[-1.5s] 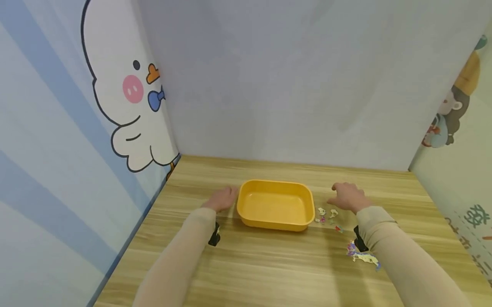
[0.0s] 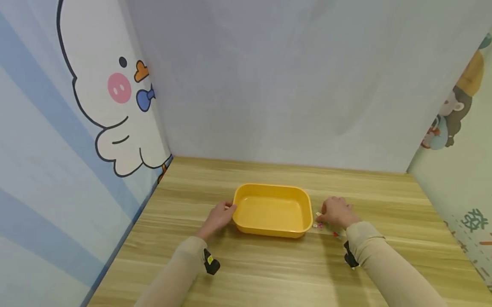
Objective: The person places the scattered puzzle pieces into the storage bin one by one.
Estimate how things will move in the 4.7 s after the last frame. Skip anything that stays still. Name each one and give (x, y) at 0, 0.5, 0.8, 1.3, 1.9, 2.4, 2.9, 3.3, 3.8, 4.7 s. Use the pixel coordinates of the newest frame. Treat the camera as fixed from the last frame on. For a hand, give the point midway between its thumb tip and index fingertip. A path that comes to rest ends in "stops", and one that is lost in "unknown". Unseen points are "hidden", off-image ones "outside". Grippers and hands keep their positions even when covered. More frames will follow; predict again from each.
small cream puzzle piece: (318, 214) (318, 214) (318, 214) (318, 214) (316, 213) (318, 209) (318, 204) (315, 197) (299, 197) (270, 201)
right hand: (313, 214) (312, 213) (311, 213) (309, 213) (309, 210) (310, 204) (310, 199) (307, 192) (293, 191) (265, 196)

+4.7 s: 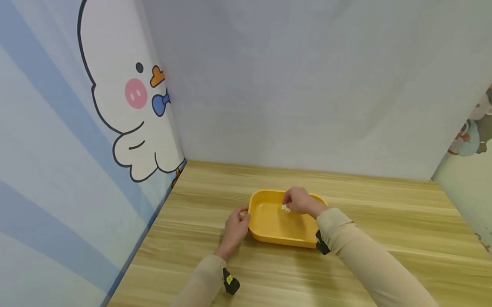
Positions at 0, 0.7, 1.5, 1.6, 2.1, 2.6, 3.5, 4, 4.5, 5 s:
small cream puzzle piece: (286, 208) (271, 211) (264, 211) stops
right hand: (281, 202) (267, 204) (261, 206) (261, 206) (258, 206) (261, 204) (281, 197) (303, 196) (326, 200) (335, 209)

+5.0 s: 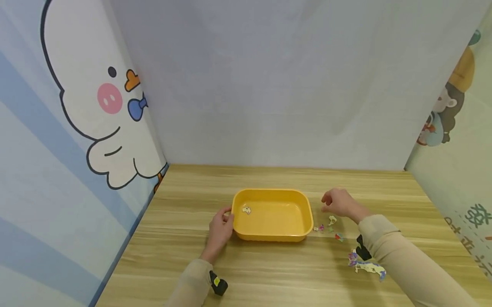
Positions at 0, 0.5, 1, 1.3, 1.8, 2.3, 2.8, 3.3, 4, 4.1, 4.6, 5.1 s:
cream puzzle piece with thin tail: (332, 220) (332, 220) (332, 220) (332, 219) (332, 218) (333, 217) (332, 213) (329, 209) (318, 201) (315, 200) (303, 196) (293, 198)
right hand: (315, 202) (324, 215) (324, 216) (324, 217) (325, 214) (325, 212) (324, 208) (322, 204) (310, 195) (309, 194) (297, 191) (288, 193)

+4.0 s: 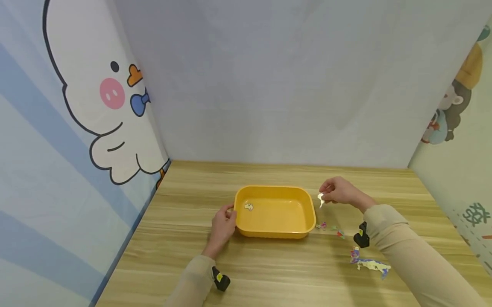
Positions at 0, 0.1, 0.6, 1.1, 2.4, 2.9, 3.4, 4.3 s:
cream puzzle piece with thin tail: (321, 199) (317, 197) (306, 193) (296, 195) (270, 201) (265, 203) (262, 204) (258, 206)
right hand: (313, 193) (312, 191) (300, 189) (291, 190) (266, 196) (262, 197) (259, 198) (255, 200)

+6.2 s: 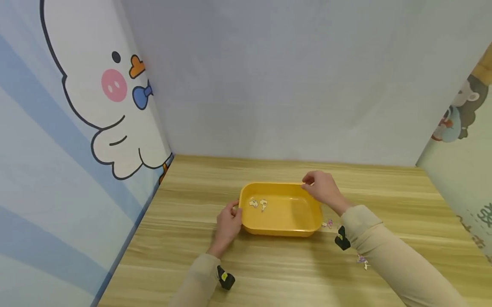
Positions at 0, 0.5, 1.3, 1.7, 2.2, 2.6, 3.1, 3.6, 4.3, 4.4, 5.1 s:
small pink puzzle piece: (330, 223) (330, 223) (330, 223) (330, 223) (330, 223) (330, 223) (330, 223) (330, 221) (330, 220) (330, 219) (333, 210)
right hand: (296, 182) (318, 192) (328, 205) (328, 211) (325, 219) (324, 220) (322, 219) (321, 218) (320, 214) (320, 214) (323, 206)

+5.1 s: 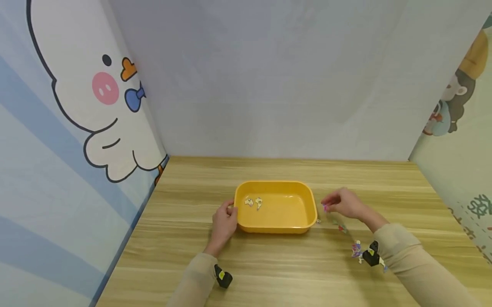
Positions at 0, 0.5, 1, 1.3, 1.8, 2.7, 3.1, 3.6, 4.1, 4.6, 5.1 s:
small pink puzzle piece: (326, 207) (322, 200) (311, 195) (306, 192) (295, 194) (276, 198) (272, 200) (267, 202) stops
right hand: (316, 203) (313, 196) (303, 192) (298, 190) (288, 192) (270, 196) (268, 198) (262, 200) stops

